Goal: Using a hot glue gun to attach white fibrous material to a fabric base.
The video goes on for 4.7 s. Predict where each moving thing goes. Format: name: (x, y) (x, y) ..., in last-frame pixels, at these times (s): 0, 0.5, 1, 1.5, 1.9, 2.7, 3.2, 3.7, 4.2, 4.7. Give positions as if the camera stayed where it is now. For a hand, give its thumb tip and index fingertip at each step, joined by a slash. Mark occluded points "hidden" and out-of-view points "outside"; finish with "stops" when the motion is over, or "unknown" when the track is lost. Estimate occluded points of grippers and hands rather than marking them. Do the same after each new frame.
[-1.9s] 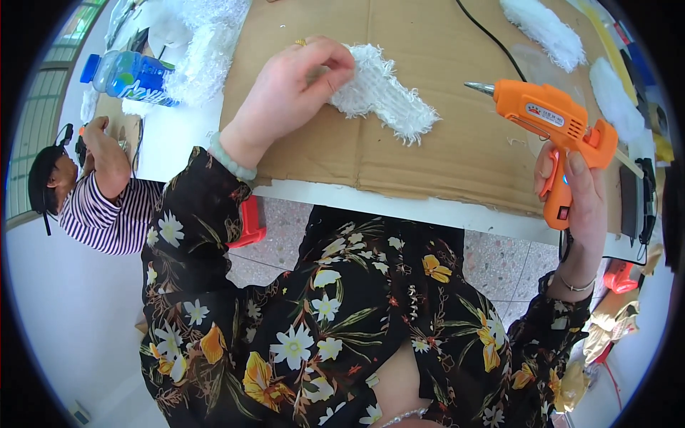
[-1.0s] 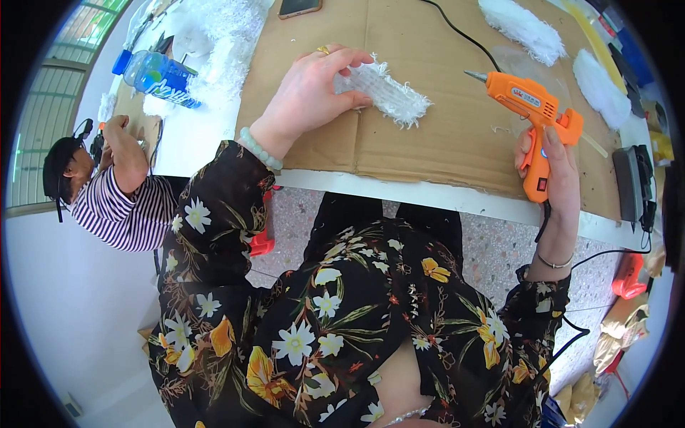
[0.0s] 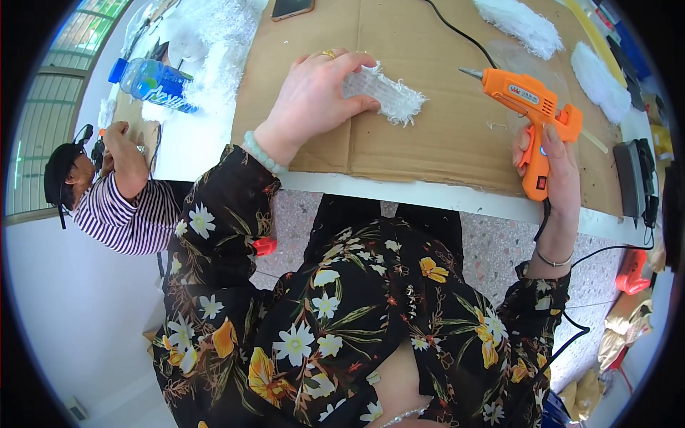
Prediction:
orange hot glue gun: (531, 105) (530, 107) (533, 110) (535, 108) (532, 112) (532, 113) (532, 115) (537, 109) (453, 79) (428, 83)
white furry fabric piece: (377, 91) (380, 92) (374, 90) (374, 90) (374, 90) (373, 96) (381, 99) (381, 97) (392, 101) (397, 103)
left hand: (374, 104)/(372, 67) (376, 93)/(368, 63) (291, 33)/(297, 24) (304, 63)/(300, 57) (337, 80)/(332, 80) (349, 69)/(359, 60) (345, 82)/(348, 72) (354, 77)/(358, 59) (353, 65)/(355, 65) (361, 61)/(361, 61)
right hand: (550, 120)/(525, 125) (548, 120)/(524, 124) (549, 124)/(526, 130) (549, 127)/(528, 128) (551, 127)/(527, 136) (549, 127)/(523, 134) (550, 124)/(524, 135) (551, 124)/(528, 128) (464, 106)/(460, 107) (431, 112)/(441, 107)

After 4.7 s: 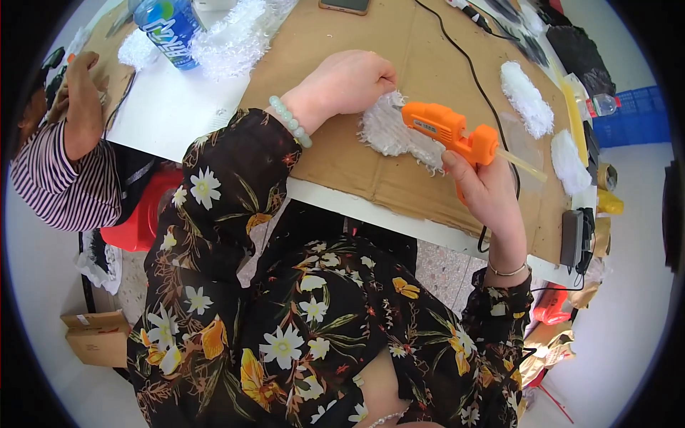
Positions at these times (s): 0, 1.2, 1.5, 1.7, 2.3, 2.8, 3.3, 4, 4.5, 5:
orange hot glue gun: (448, 131) (444, 121) (437, 123) (438, 125) (503, 135) (532, 150) (561, 191) (547, 190) (545, 185) (545, 184)
left hand: (388, 85)/(383, 83) (387, 84)/(386, 87) (390, 84)/(387, 86) (387, 84)/(389, 88) (378, 91)/(387, 94) (357, 107)/(377, 101) (353, 70)/(344, 64) (390, 96)/(415, 71) (380, 139)/(414, 116) (413, 97)/(424, 71)
right hand: (447, 157)/(450, 152) (442, 146)/(448, 150) (437, 149)/(443, 149) (439, 151)/(445, 151) (505, 152)/(489, 151) (538, 171)/(515, 165) (563, 208)/(545, 203) (553, 205)/(535, 201) (551, 200)/(531, 196) (552, 200)/(532, 196)

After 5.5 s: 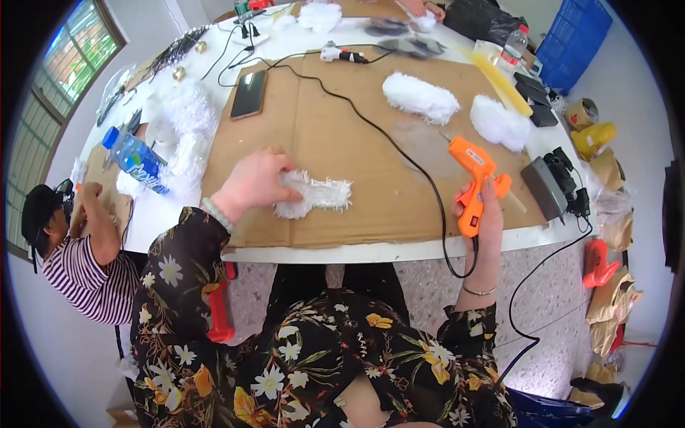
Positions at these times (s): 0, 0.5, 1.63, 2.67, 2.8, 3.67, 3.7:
white furry fabric piece: (312, 194) (315, 189) (185, 162) stops
left hand: (295, 194)/(288, 171) (289, 187)/(299, 149) (162, 149)/(150, 140) (233, 176)/(229, 174) (286, 188)/(281, 184) (335, 139)/(333, 134) (336, 140)/(334, 135)

